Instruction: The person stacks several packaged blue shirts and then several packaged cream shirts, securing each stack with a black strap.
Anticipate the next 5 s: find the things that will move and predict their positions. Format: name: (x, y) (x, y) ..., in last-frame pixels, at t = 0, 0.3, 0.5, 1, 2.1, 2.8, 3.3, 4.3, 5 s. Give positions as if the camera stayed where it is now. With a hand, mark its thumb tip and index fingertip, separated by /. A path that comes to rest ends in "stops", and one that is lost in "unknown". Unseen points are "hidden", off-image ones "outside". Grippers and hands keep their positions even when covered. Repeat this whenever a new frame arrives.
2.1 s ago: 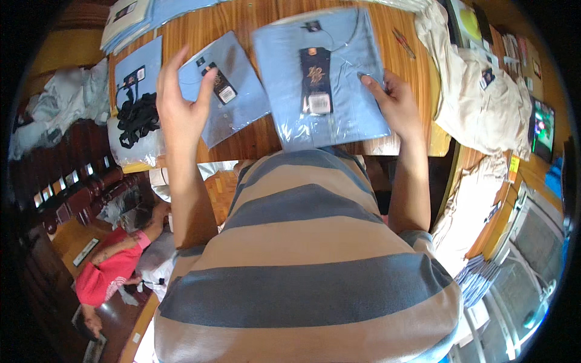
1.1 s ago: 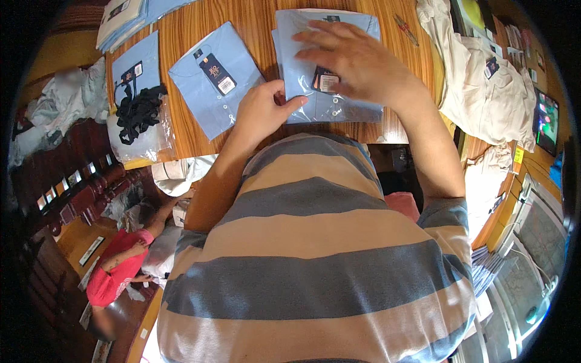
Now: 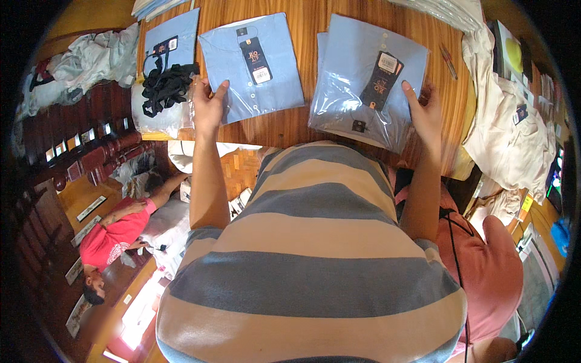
stack of packaged blue shirts: (368, 83) (367, 84) (382, 94) (370, 92) (348, 78) (348, 90) (348, 90) (337, 91) (333, 112)
packaged blue shirt: (252, 67) (241, 46) (292, 37) (369, 92) hidden hidden hidden hidden hidden
black strap: hidden hidden hidden hidden hidden (167, 90) (159, 125) (332, 90) (244, 99)
left hand: (226, 82)/(218, 78) (214, 60)/(197, 53) (223, 39)/(212, 29) (343, 65)/(333, 66) (314, 82)/(310, 63) (180, 74)/(177, 68) (237, 134)/(225, 103) (299, 78)/(288, 71) (279, 143)/(289, 112)
right hand: (407, 83)/(417, 78) (402, 85)/(406, 85) (402, 83)/(408, 83) (419, 79)/(401, 77) (367, 97)/(379, 85) (428, 103)/(425, 103) (243, 140)/(251, 87) (389, 105)/(399, 103) (364, 172)/(376, 149)

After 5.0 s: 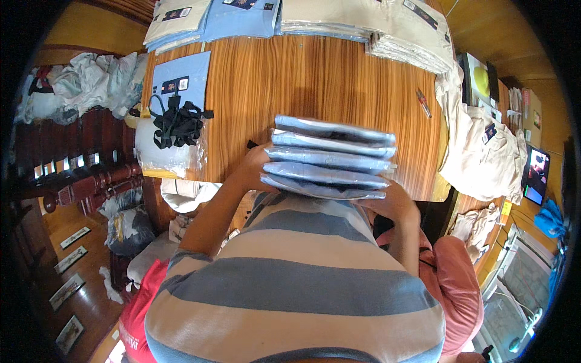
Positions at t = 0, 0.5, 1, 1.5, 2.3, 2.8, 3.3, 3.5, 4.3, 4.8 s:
stack of packaged blue shirts: (330, 157) (340, 166) (337, 165) (320, 144) (318, 143) (326, 142) (326, 142) (326, 142) (329, 147) (367, 131)
black strap: (253, 145) (287, 94) (257, 146) hidden hidden (261, 136) (334, 139) (346, 144) (343, 142) (368, 166)
left hand: (285, 185)/(293, 157) (297, 187)/(308, 156) (295, 191)/(297, 152) (308, 123)/(301, 121) (294, 133)/(289, 128) (215, 137)/(214, 135) (331, 159)/(336, 153) (340, 155)/(338, 151) (328, 147)/(329, 139) (368, 152)/(364, 148)
right hand: (359, 206)/(367, 185) (318, 23)/(329, 24) (374, 190)/(368, 166) (348, 129)/(353, 134) (337, 144)/(361, 125) (382, 161)/(390, 163) (335, 157)/(349, 153) (316, 194)/(315, 179) (354, 124)/(363, 120) (350, 176)/(376, 162)

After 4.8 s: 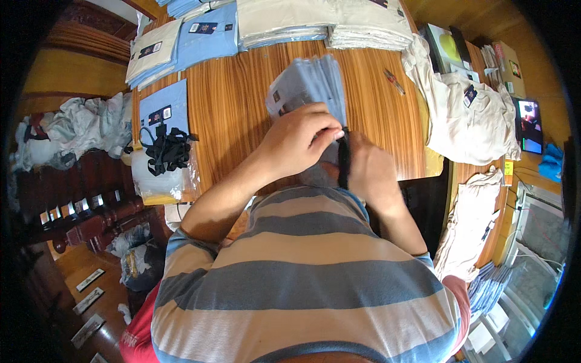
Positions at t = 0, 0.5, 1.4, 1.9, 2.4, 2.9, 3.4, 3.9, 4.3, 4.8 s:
stack of packaged blue shirts: (310, 104) (284, 128) (306, 117) (308, 112) (322, 107) stops
black strap: (344, 150) (302, 126) (320, 124) (334, 120) (321, 124) (323, 117) (312, 120) (335, 110) (340, 95) (334, 112)
left hand: (337, 134)/(333, 132) (299, 123)/(297, 121) (318, 120)/(316, 119) (322, 119)/(323, 115) (273, 122)/(274, 118) (263, 82)/(269, 94) (296, 123)/(300, 111) (328, 109)/(331, 101) (335, 107)/(339, 107) (326, 96)/(333, 101)
right hand: (330, 165)/(353, 146) (319, 198)/(321, 165) (338, 49)/(323, 55) (347, 117)/(336, 122) (400, 125)/(381, 121) (381, 83)/(382, 97) (327, 124)/(326, 115) (328, 101)/(331, 107) (330, 95)/(342, 94) (352, 126)/(361, 124)

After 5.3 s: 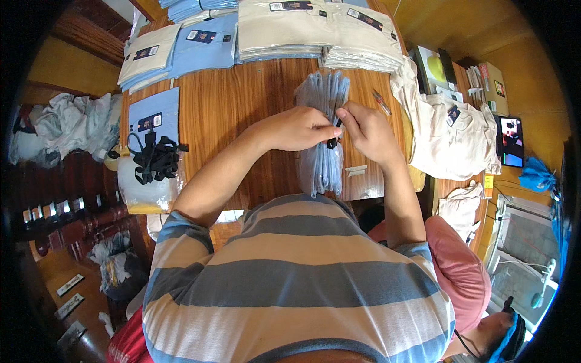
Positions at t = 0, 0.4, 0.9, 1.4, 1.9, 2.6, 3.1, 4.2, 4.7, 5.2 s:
stack of packaged blue shirts: (322, 132) (322, 132) (322, 132) (322, 132) (322, 132) (322, 132) (328, 135) (308, 146) stops
black strap: (334, 136) (337, 136) (322, 124) (333, 140) (336, 143) (322, 130) (325, 138) (307, 152) stops
small red thread snips: (381, 103) (381, 103) (381, 103) (381, 103) (381, 103) (381, 103) (381, 103) (325, 173) (305, 171) (304, 170)
left hand: (331, 139)/(323, 140) (327, 143)/(325, 140) (324, 143)/(326, 141) (324, 144)/(325, 142) (322, 147)/(326, 143) (332, 117)/(323, 116) (331, 142)/(314, 128) (303, 170)/(303, 186) (305, 176)/(304, 192) (305, 175)/(306, 192)
right hand: (340, 115)/(348, 121) (343, 126)/(343, 132) (338, 133)/(332, 134) (336, 135)/(330, 128) (341, 138)/(338, 134) (333, 168)/(343, 170) (373, 120)/(375, 122) (325, 155)/(324, 181) (305, 165)/(309, 187) (310, 162)/(315, 188)

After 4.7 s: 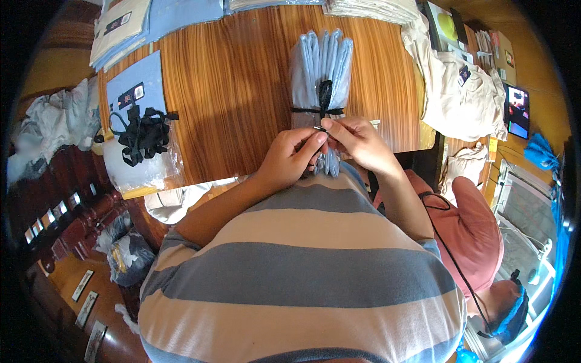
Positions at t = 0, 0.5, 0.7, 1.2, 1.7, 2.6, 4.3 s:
stack of packaged blue shirts: (321, 102) (321, 102) (321, 102) (285, 101) (272, 106) (276, 103) (269, 98)
black strap: (322, 111) (325, 109) (325, 109) (283, 110) (270, 107) (271, 101) (282, 92)
small red thread snips: (324, 131) (326, 129) (365, 97) (378, 76) stops
left hand: (323, 136)/(322, 153) (323, 135)/(323, 153) (309, 133)/(314, 150) (260, 164)/(245, 142) (228, 111)/(212, 105) (282, 129)/(268, 97) (287, 117)/(267, 83)
right hand: (323, 123)/(327, 148) (331, 120)/(335, 149) (364, 92)/(361, 111) (315, 60)/(316, 31) (306, 73)/(315, 63) (287, 109)/(283, 77) (274, 93)/(269, 65)

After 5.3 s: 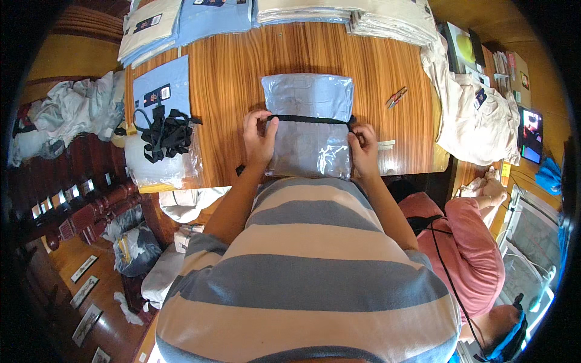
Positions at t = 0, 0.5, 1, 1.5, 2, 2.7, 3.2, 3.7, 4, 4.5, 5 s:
stack of packaged blue shirts: (309, 125) (311, 127) (311, 116) (313, 115) (310, 118) (312, 117) (312, 116) (309, 112) (309, 110) (308, 113) (307, 114)
black strap: (309, 119) (310, 121) (309, 110) (311, 109) (309, 114) (312, 113) (311, 112) (299, 111) stops
left hand: (275, 117)/(269, 114) (263, 123)/(268, 126) (271, 129)/(268, 122) (280, 122)/(276, 114) (281, 134)/(275, 120) (278, 135)/(272, 127) (276, 127)/(270, 116) (284, 141)/(270, 112) (278, 142)/(272, 122) (280, 133)/(280, 126) (286, 128)/(285, 122)
right hand: (348, 131)/(351, 128) (355, 117)/(351, 123) (350, 118)/(355, 116) (350, 120)/(350, 112) (346, 121)/(349, 113) (346, 120)/(349, 112) (346, 121)/(349, 112) (315, 123)/(314, 110) (287, 137)/(296, 127) (292, 131)/(297, 126) (297, 127)/(300, 125)

